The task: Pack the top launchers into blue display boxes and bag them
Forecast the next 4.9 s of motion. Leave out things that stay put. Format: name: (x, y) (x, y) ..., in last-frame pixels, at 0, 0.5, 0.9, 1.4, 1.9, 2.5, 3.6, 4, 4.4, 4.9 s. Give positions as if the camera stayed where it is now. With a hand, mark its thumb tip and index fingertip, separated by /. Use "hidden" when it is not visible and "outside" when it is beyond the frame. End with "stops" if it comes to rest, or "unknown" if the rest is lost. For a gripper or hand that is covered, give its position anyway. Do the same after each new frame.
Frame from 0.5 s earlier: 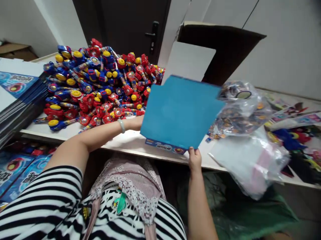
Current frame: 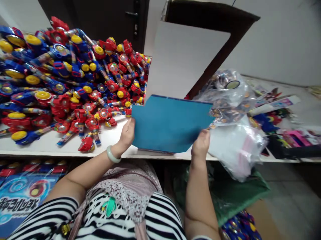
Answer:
blue display box with white lid: (172, 117) (168, 112) (163, 114) (159, 120) (155, 123) (159, 123) stops
red top launcher: hidden hidden hidden hidden hidden (134, 96) (153, 110) (149, 108) stops
red top launcher: hidden hidden hidden hidden hidden (94, 101) (133, 109) (149, 112) (156, 119) (154, 118)
red top launcher: hidden hidden hidden hidden hidden hidden hidden hidden (111, 120) (118, 114)
left hand: (134, 116)/(140, 119) (143, 110)/(148, 108) (146, 113)/(147, 108) (153, 123)/(150, 114) (119, 114)/(124, 105) (97, 106)/(96, 96) (136, 111)/(135, 108) (152, 115)/(148, 110) (110, 115)/(116, 113) (118, 118)/(119, 113)
right hand: (204, 128)/(196, 126) (191, 122)/(182, 116) (177, 112)/(179, 102) (166, 111)/(166, 113) (147, 111)/(145, 109) (133, 99)/(132, 87) (148, 114)/(147, 104) (148, 121)/(152, 101) (152, 122)/(156, 111) (151, 123)/(155, 112)

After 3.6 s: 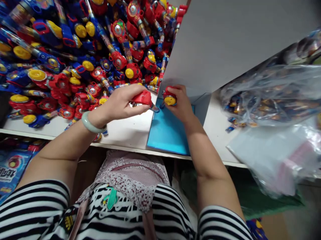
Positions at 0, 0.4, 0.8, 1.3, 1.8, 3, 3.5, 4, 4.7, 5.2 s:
red top launcher: (143, 99) (165, 104) (174, 111) (171, 112) (169, 114) (164, 107) stops
red top launcher: hidden hidden (118, 108) (125, 103) (131, 107) (170, 131) (159, 121) stops
red top launcher: hidden hidden hidden hidden hidden (127, 105) (121, 129) (179, 155) (167, 149) (159, 136)
red top launcher: hidden hidden hidden hidden hidden hidden hidden (87, 137) (102, 130) (101, 128)
left hand: (147, 105)/(146, 98) (169, 110)/(164, 102) (116, 103)/(123, 100) (124, 108)/(127, 101) (131, 115)/(131, 109) (127, 109)/(128, 104) (125, 116)/(124, 122) (96, 130)/(92, 121) (108, 135)/(108, 121) (143, 143)/(145, 135)
right hand: (164, 103)/(163, 90) (163, 117)/(172, 89) (168, 114)/(175, 101) (166, 117)/(174, 104) (163, 118)/(167, 106) (164, 134)/(175, 123) (158, 142)/(164, 123) (166, 153)/(189, 146) (163, 150)/(170, 140) (153, 138)/(161, 127)

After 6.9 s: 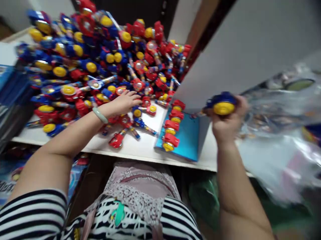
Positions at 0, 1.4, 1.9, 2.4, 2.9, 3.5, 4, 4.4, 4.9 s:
blue top launcher: (222, 105) hidden (192, 115) (190, 115) stops
blue top launcher: hidden (197, 98) (207, 117) (206, 117) (202, 118) stops
blue top launcher: hidden hidden hidden hidden hidden hidden (100, 84) (103, 79) (242, 114)
left hand: (130, 104)/(139, 101) (193, 111)/(186, 106) (190, 116)/(197, 109) (190, 115)/(197, 110) (187, 104)/(190, 98) (111, 99)/(113, 93) (83, 75)/(85, 74) (93, 84)/(94, 81) (102, 86)/(96, 72)
right hand: (204, 112)/(225, 99) (197, 110)/(220, 86) (205, 122)/(206, 108) (205, 121)/(203, 109) (194, 122)/(197, 109) (146, 108)/(141, 106) (112, 85)/(105, 82) (110, 82)/(101, 69) (217, 119)/(239, 97)

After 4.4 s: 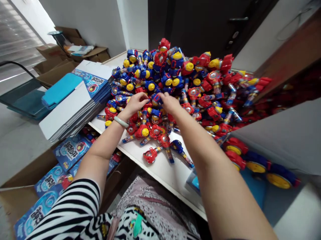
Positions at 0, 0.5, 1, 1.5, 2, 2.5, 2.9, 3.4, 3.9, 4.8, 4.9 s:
blue top launcher: (157, 99) outside (265, 192) (251, 191) (250, 189) (248, 186) (253, 186) stops
blue top launcher: hidden (153, 98) (225, 142) (265, 167) (308, 224) (265, 198) (276, 202) stops
blue top launcher: (177, 146) (177, 146) (177, 146) (177, 146) (177, 146) (177, 146) (177, 146) (176, 145) (233, 148) (267, 222) (268, 227)
blue top launcher: hidden hidden hidden hidden hidden hidden hidden hidden hidden (177, 105) (185, 114)
left hand: (150, 102)/(151, 99) (157, 107)/(157, 94) (224, 159)/(233, 129) (281, 186)/(278, 152) (256, 197)/(271, 192) (257, 198)/(269, 194) (173, 122)/(175, 119) (166, 129)/(165, 130) (203, 152)/(201, 146) (171, 114)/(164, 107) (177, 125)/(172, 120)
right hand: (162, 102)/(159, 91) outside (256, 193)/(268, 178) (247, 199)/(264, 179) (290, 220)/outside (266, 207)/(275, 193) (291, 215)/outside (180, 154)/(172, 139) (205, 155)/(252, 134) (254, 223)/(279, 217) (255, 225)/(274, 214)

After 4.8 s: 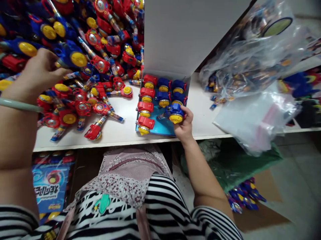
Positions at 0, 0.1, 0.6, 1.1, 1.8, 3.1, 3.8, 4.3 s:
blue top launcher: (176, 113) (175, 116) (171, 116) (163, 113) stops
blue top launcher: (73, 57) (83, 63) (115, 85) (173, 95) (166, 129) (165, 132) stops
red top launcher: (93, 131) (93, 131) (93, 131) (93, 131) (93, 131) (189, 113) (186, 115) (183, 117)
red top launcher: (101, 108) (101, 108) (101, 108) (101, 108) (101, 108) hidden (168, 118) hidden
left hand: (73, 73)/(59, 67) (85, 82)/(78, 78) (117, 103)/(115, 98) (155, 121)/(159, 110) (93, 130)/(90, 123) unknown
right hand: (172, 120)/(179, 106) (171, 120)/(175, 106) (168, 120)/(166, 108) (168, 127)/(196, 95) (166, 133)/(168, 124) (182, 119)/(190, 108) (170, 133)/(184, 95) unknown

